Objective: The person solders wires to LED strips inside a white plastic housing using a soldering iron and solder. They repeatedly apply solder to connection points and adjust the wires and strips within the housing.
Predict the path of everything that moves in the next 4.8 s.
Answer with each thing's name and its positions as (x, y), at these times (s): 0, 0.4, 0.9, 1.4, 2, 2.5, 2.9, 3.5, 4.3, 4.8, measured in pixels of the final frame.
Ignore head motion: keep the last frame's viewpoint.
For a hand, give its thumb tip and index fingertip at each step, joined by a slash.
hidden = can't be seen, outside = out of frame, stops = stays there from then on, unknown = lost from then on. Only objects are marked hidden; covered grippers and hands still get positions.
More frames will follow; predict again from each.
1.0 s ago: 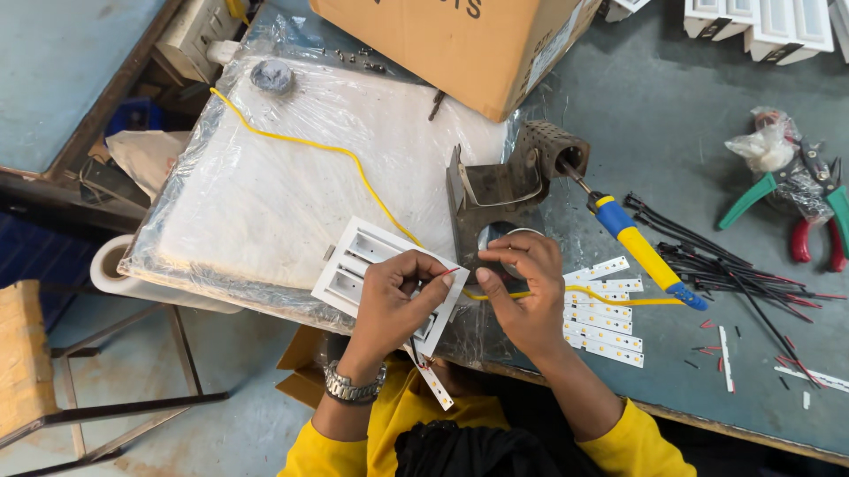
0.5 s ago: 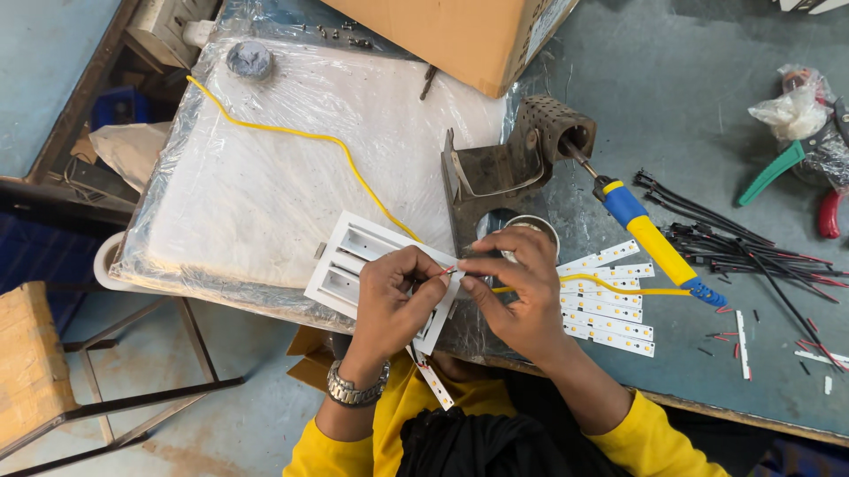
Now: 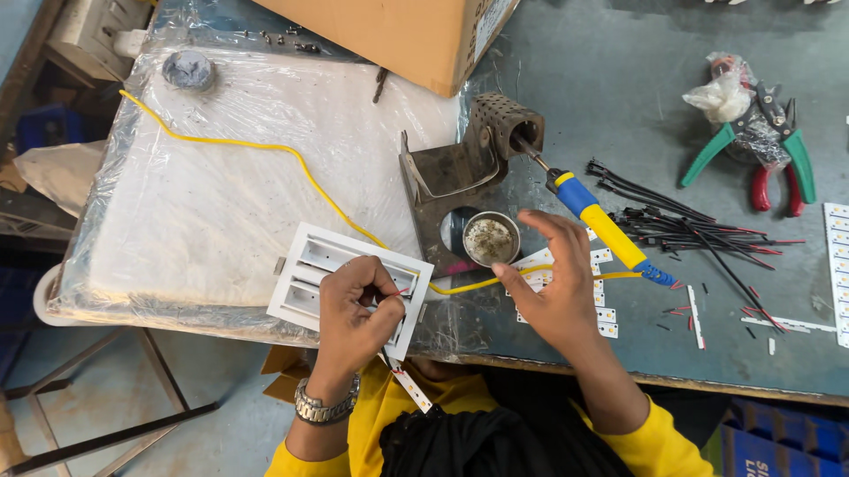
round metal flux tin: (491, 240) (482, 239) (493, 238) (462, 243) (461, 256) (477, 251) (472, 255) (465, 259) (473, 267) (470, 270)
thin red and black wire: (397, 294) (415, 275) (431, 246) (414, 259) (409, 257) (419, 239) (420, 236) (427, 239) (420, 258) (421, 261)
left hand: (395, 299)/(387, 299) (415, 279)/(403, 276) (428, 259)/(427, 252) (407, 262)/(407, 260) (406, 263)/(398, 261) (416, 249)/(415, 237) (417, 247)/(411, 242) (422, 247)/(415, 248) (414, 266)/(409, 268) (416, 269)/(409, 271)
right hand: (495, 267)/(519, 218) (487, 262)/(523, 194) (497, 244)/(541, 181) (470, 252)/(509, 185) (463, 267)/(494, 207) (468, 261)/(506, 199) (464, 265)/(499, 204) (464, 265)/(498, 207) (453, 291)/(485, 247) (448, 296)/(478, 253)

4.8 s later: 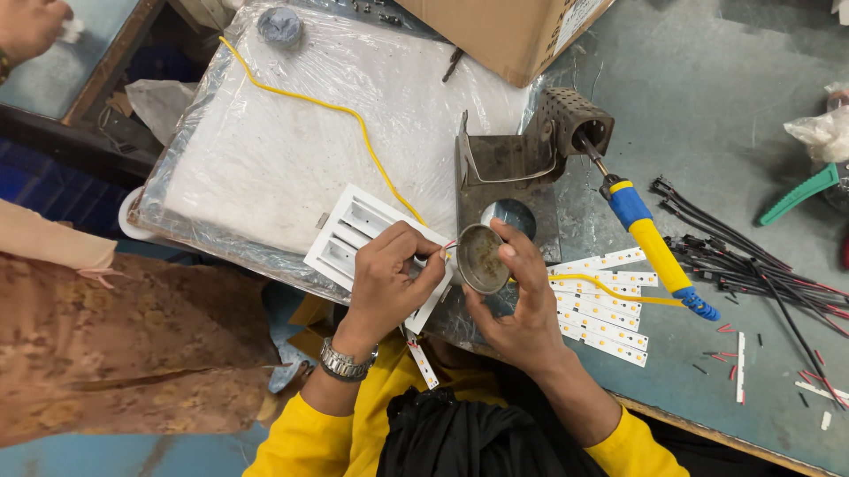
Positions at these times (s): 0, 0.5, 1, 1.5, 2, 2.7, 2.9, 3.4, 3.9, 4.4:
round metal flux tin: (483, 258) (483, 260) (482, 261) (477, 263) (474, 263) (486, 255) (483, 259) (480, 264) (489, 258) (528, 229)
right hand: (467, 286)/(503, 248) (470, 286)/(504, 250) (470, 287)/(501, 252) (466, 289)/(491, 254) (465, 290)/(489, 250) (475, 279)/(509, 242) (472, 280)/(505, 249) (469, 286)/(501, 255) (476, 282)/(510, 247) (503, 255)/(573, 191)

